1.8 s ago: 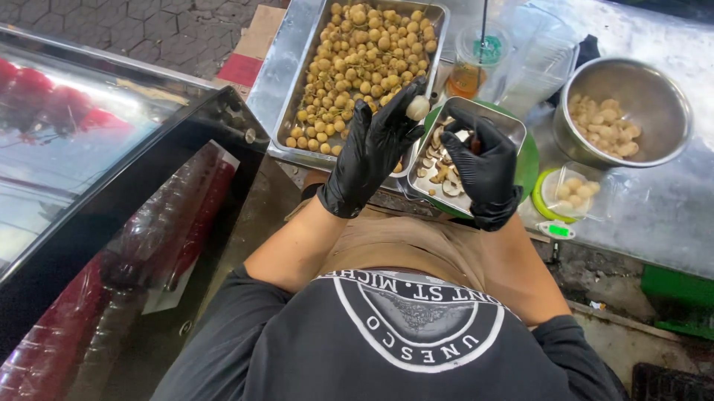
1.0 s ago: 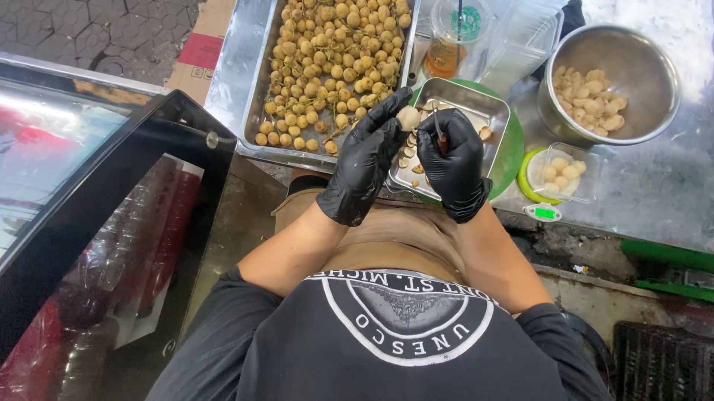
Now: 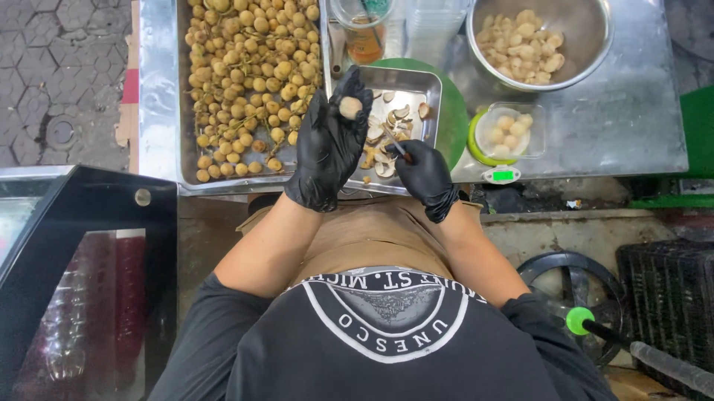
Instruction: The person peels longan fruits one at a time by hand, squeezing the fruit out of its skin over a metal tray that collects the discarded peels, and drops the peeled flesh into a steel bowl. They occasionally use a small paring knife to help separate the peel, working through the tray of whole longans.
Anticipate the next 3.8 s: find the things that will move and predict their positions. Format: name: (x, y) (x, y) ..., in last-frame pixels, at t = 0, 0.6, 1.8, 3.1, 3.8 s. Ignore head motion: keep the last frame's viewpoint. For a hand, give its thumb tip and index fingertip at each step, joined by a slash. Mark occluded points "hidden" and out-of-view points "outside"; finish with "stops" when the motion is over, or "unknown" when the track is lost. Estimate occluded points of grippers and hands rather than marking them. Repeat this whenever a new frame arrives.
small paring knife with wooden handle: (400, 150) (423, 176) (418, 173) (413, 153) (414, 153)
longan fruit: (350, 107) (460, 86) hidden hidden hidden
left hand: (320, 89)/(348, 70) (424, 46)/(483, 55) (522, 55)/(542, 72) (282, 126)/(247, 85) (265, 98)/(260, 87)
right hand: (398, 159)/(393, 147) (417, 177)/(419, 175) (416, 174)/(414, 164) (403, 157)/(403, 126) (400, 156)/(401, 127)

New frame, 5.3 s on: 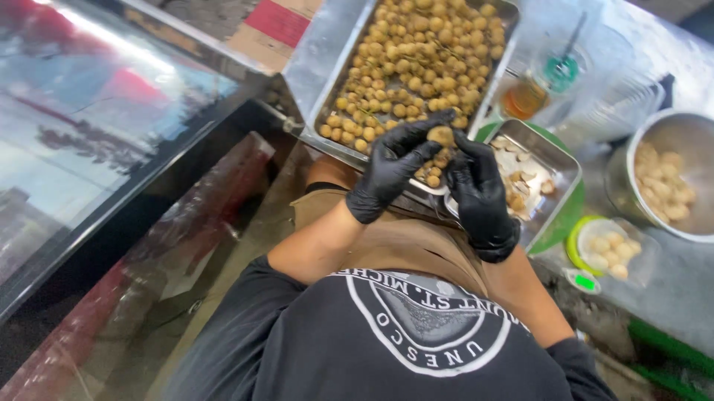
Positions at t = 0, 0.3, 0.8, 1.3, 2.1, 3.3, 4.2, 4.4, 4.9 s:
small paring knife with wooden handle: hidden hidden hidden hidden (457, 162) (484, 154) (517, 180) (508, 180) (503, 183)
longan fruit: (441, 137) (444, 148) (422, 136) (395, 124) (432, 128) (453, 138) (478, 159) (474, 166) (473, 169)
left hand: (434, 145)/(445, 119) (433, 154)/(443, 129) (407, 138)/(427, 117) (396, 145)/(403, 107) (429, 144)/(451, 100) (449, 152)/(465, 113) (467, 171)/(485, 145) (472, 177)/(488, 152) (464, 179)/(482, 152)
right hand: (455, 165)/(456, 143) (462, 163)/(460, 150) (525, 170)/(523, 162) (520, 182)/(533, 160) (458, 171)/(439, 130) (466, 151)/(473, 139) (498, 175)/(503, 157) (485, 174)/(487, 161) (486, 177)/(490, 166)

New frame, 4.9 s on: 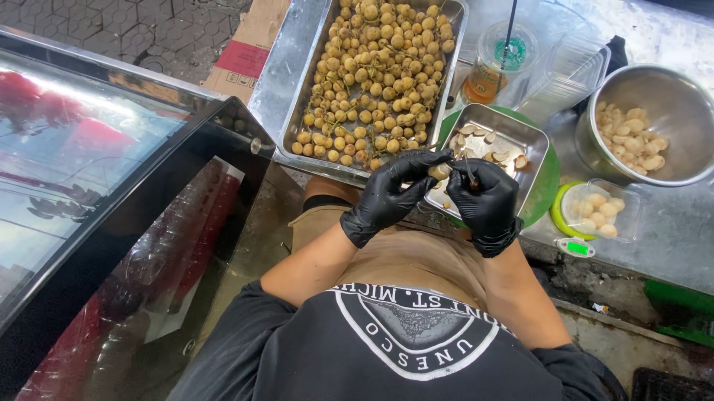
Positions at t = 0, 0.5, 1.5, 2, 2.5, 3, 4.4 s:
small paring knife with wooden handle: (472, 179) (478, 176) (492, 173) (347, 150) (300, 176) (309, 156) (362, 175)
longan fruit: (440, 170) (442, 160) (407, 161) (307, 195) (270, 215) (283, 186) (317, 170)
left hand: (431, 182)/(444, 153) (428, 166)/(446, 141) (405, 177)/(410, 141) (305, 236)/(285, 195) (274, 247)/(257, 221) (279, 203)/(275, 176) (302, 177)/(320, 160)
right hand: (454, 176)/(456, 165) (458, 169)/(456, 174) (485, 177)/(479, 160) (335, 172)/(325, 166) (288, 196)/(280, 189) (299, 175)/(293, 172) (340, 159)/(336, 157)

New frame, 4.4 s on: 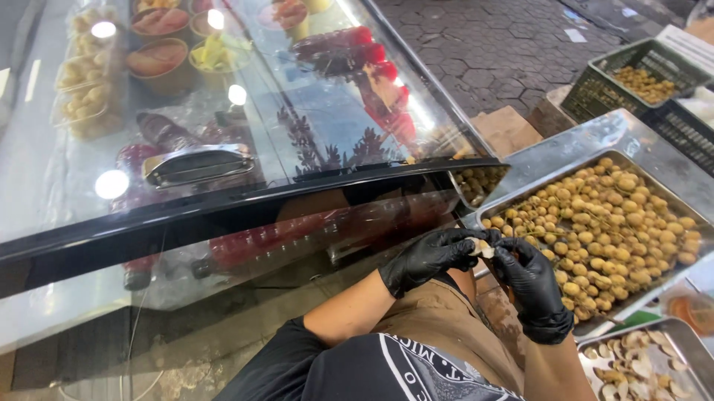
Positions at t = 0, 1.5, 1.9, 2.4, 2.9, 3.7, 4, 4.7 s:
small paring knife with wooden handle: (508, 278) (631, 325) (639, 344) (620, 349) (633, 345) (620, 342) (633, 364) outside
longan fruit: (479, 247) (599, 282) (605, 280) (605, 289) (602, 304) (591, 276) (594, 268) (699, 369)
left hand: (475, 245)/(493, 243) (601, 283)/(630, 272) (606, 282)/(634, 272) (601, 302)/(637, 256) (597, 318)/(648, 283) (586, 274)/(606, 265) (597, 261)/(628, 264) (690, 335)/(712, 352)
right hand: (499, 253)/(495, 249) (622, 303)/(620, 296) (640, 322)/(632, 310) (604, 342)/(622, 322) (610, 320)/(614, 311) (609, 325)/(606, 319) (618, 341)/(624, 349) outside

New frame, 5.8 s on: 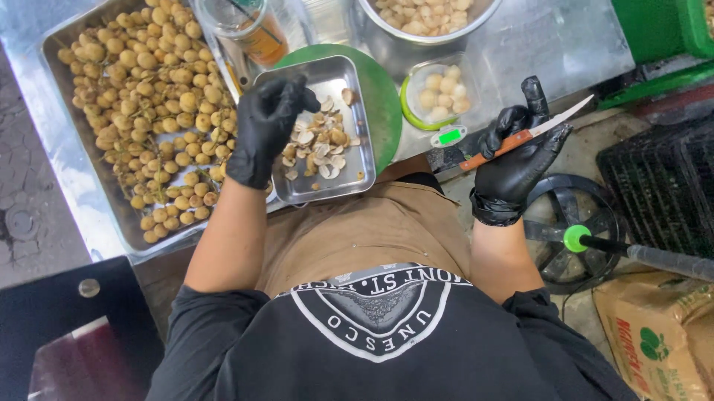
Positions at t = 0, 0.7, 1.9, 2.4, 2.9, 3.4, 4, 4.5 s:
small paring knife with wooden handle: (527, 135) (459, 78) (401, 141) (341, 163) (320, 201) (320, 207) (277, 200) (252, 195)
longan fruit: hidden hidden hidden hidden (151, 119) (160, 136) (180, 170) (217, 180)
left hand: (303, 84)/(310, 87) (141, 191)/(118, 174) (122, 68)/(114, 52) (154, 97)/(152, 85) (155, 120)/(161, 124) (194, 138)/(173, 131) (178, 184)/(169, 141) (223, 196)/(209, 160)
right hand: (567, 125)/(528, 88) (458, 78)/(460, 73) (393, 126)/(390, 102) (336, 150)/(322, 132) (310, 188)/(291, 173) (311, 206)/(292, 179) (260, 200)/(240, 177) (258, 202)/(229, 172)

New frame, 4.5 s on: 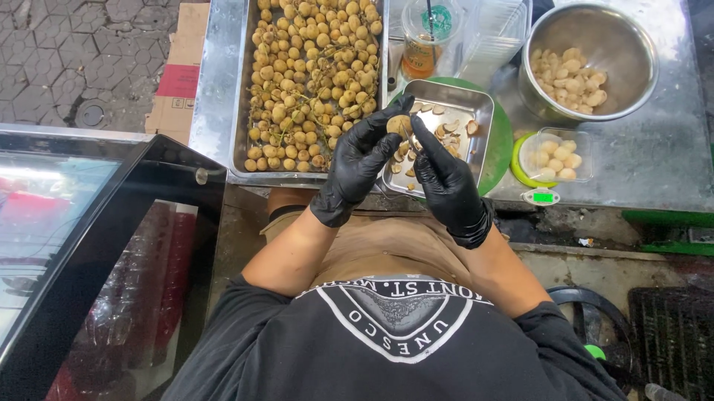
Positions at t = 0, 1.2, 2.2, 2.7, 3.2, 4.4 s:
small paring knife with wooden handle: (418, 150) (442, 184) (419, 167) (431, 149) (444, 138) hidden
longan fruit: (399, 126) (398, 127) (394, 132) (397, 141) (403, 139) (410, 134)
left hand: (396, 140)/(403, 108) (394, 142)/(406, 105) (395, 149)/(394, 108) (397, 154)/(403, 123) (406, 157)/(409, 122) (405, 148)/(407, 117)
right hand: (417, 159)/(415, 123) (437, 163)/(419, 141) (408, 164)/(400, 138) (413, 148)/(411, 135) (419, 144)/(418, 141) (423, 143)/(423, 124)

